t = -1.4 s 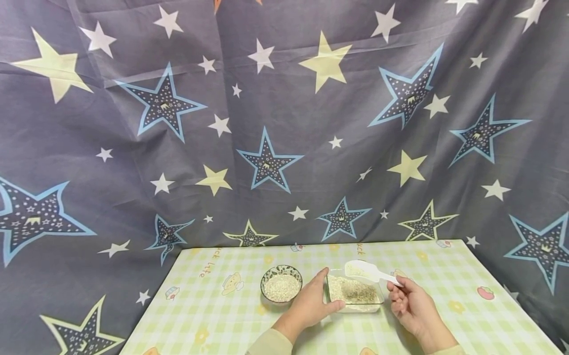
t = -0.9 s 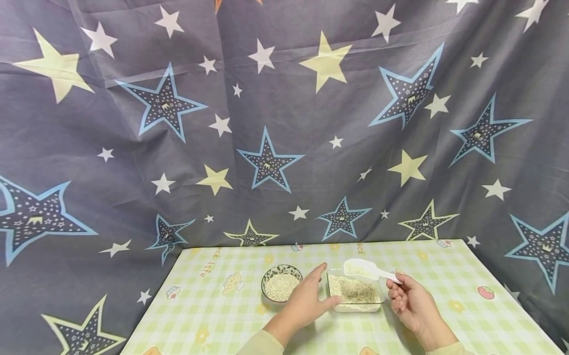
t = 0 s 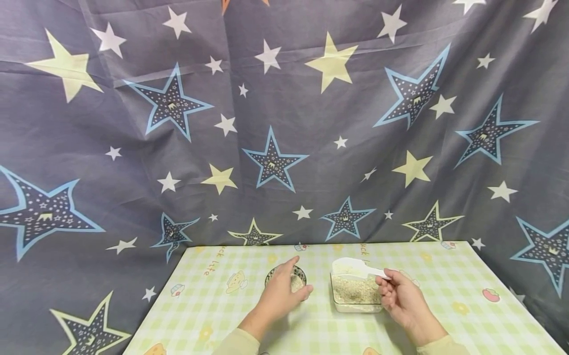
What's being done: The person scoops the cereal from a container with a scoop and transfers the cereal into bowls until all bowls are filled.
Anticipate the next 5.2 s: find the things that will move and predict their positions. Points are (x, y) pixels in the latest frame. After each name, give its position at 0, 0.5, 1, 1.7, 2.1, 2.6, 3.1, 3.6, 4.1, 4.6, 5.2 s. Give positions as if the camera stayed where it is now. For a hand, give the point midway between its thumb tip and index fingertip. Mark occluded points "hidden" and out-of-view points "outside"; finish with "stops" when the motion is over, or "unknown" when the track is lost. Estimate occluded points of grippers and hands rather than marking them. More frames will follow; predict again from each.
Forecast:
white plastic scoop: (355, 268) (344, 269) (329, 266) (312, 269) (303, 275) (304, 276) (308, 274) (306, 273) (301, 276) (301, 275) (313, 264)
left hand: (298, 269) (282, 274) (279, 278) (278, 279) unknown
right hand: (374, 270) (362, 269) (349, 262) (327, 262) (314, 263) (311, 263) (311, 264) (306, 269) (301, 283) (301, 283) (318, 268)

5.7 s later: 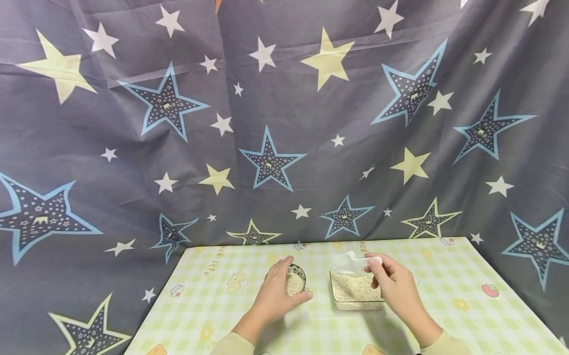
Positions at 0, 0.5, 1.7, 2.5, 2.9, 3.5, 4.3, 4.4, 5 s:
white plastic scoop: (350, 261) (366, 266) (374, 282) (361, 288) (361, 285) (370, 278) (370, 277) (370, 275) (347, 263)
left hand: (295, 272) (320, 278) (331, 280) (331, 280) (331, 281) (332, 281) (333, 279) (329, 276) (290, 267)
right hand: (358, 256) (376, 259) (377, 269) (371, 283) (377, 281) (390, 281) (391, 279) (390, 277) (367, 266)

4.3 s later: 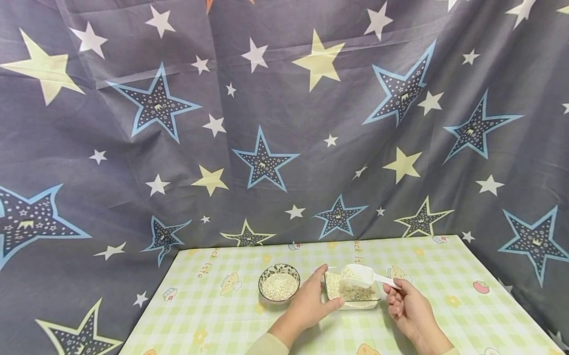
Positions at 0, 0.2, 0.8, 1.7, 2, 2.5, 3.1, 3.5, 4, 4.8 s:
white plastic scoop: (364, 276) (363, 274) (341, 263) (303, 262) (296, 265) (294, 264) (299, 262) (291, 271) stops
left hand: (327, 279) (323, 276) (284, 268) (269, 278) stops
right hand: (384, 278) (383, 276) (361, 266) (316, 257) (308, 258) (300, 256) (301, 258) (293, 277) (291, 282) (291, 282)

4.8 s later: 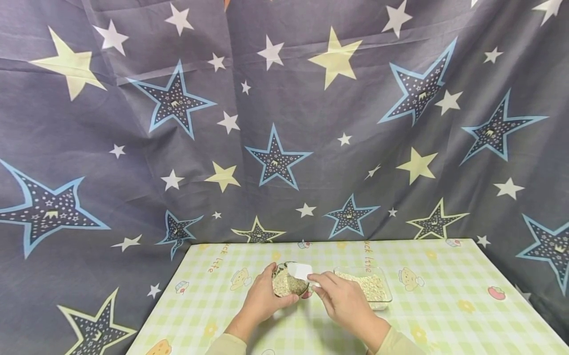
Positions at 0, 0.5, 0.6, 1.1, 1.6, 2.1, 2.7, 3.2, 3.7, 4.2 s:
white plastic scoop: (302, 272) (304, 270) (306, 269) (347, 257) (379, 264) (372, 277) (370, 278) (361, 284) (369, 283) (374, 282)
left hand: (279, 277) (280, 277) (282, 275) (310, 271) (336, 279) stops
right hand: (302, 280) (306, 278) (309, 276) (353, 262) (381, 262) (374, 269) (379, 266) (371, 274) (385, 276) (391, 279)

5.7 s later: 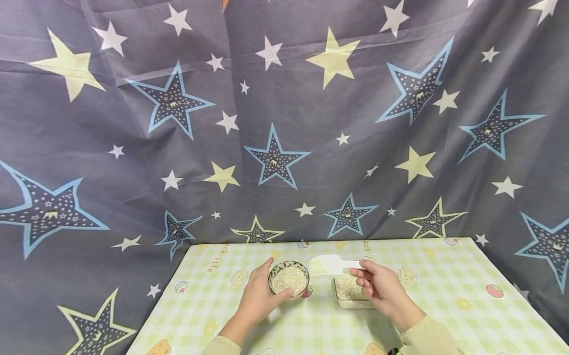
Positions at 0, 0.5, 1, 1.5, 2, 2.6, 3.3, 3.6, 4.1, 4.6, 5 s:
white plastic scoop: (332, 264) (316, 265) (310, 269) (304, 272) (302, 273) (306, 273) (309, 270) (310, 267) (304, 266) stops
right hand: (351, 259) (333, 259) (326, 262) (319, 263) (315, 261) (316, 261) (316, 260) (313, 262) (308, 271) (303, 280) (305, 277)

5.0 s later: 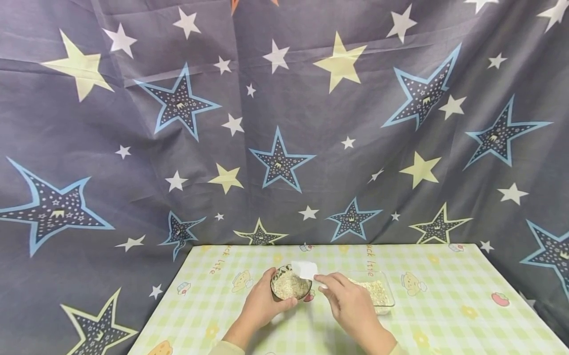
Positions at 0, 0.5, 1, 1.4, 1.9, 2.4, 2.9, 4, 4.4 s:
white plastic scoop: (307, 270) (334, 259) (383, 267) (381, 268) (379, 280) (381, 288) (375, 292) (380, 281) (381, 275)
left hand: (278, 281) (289, 278) (321, 281) (337, 283) stops
right hand: (308, 280) (344, 263) (384, 255) (382, 260) (373, 268) (384, 270) (385, 282) (399, 277) (398, 273)

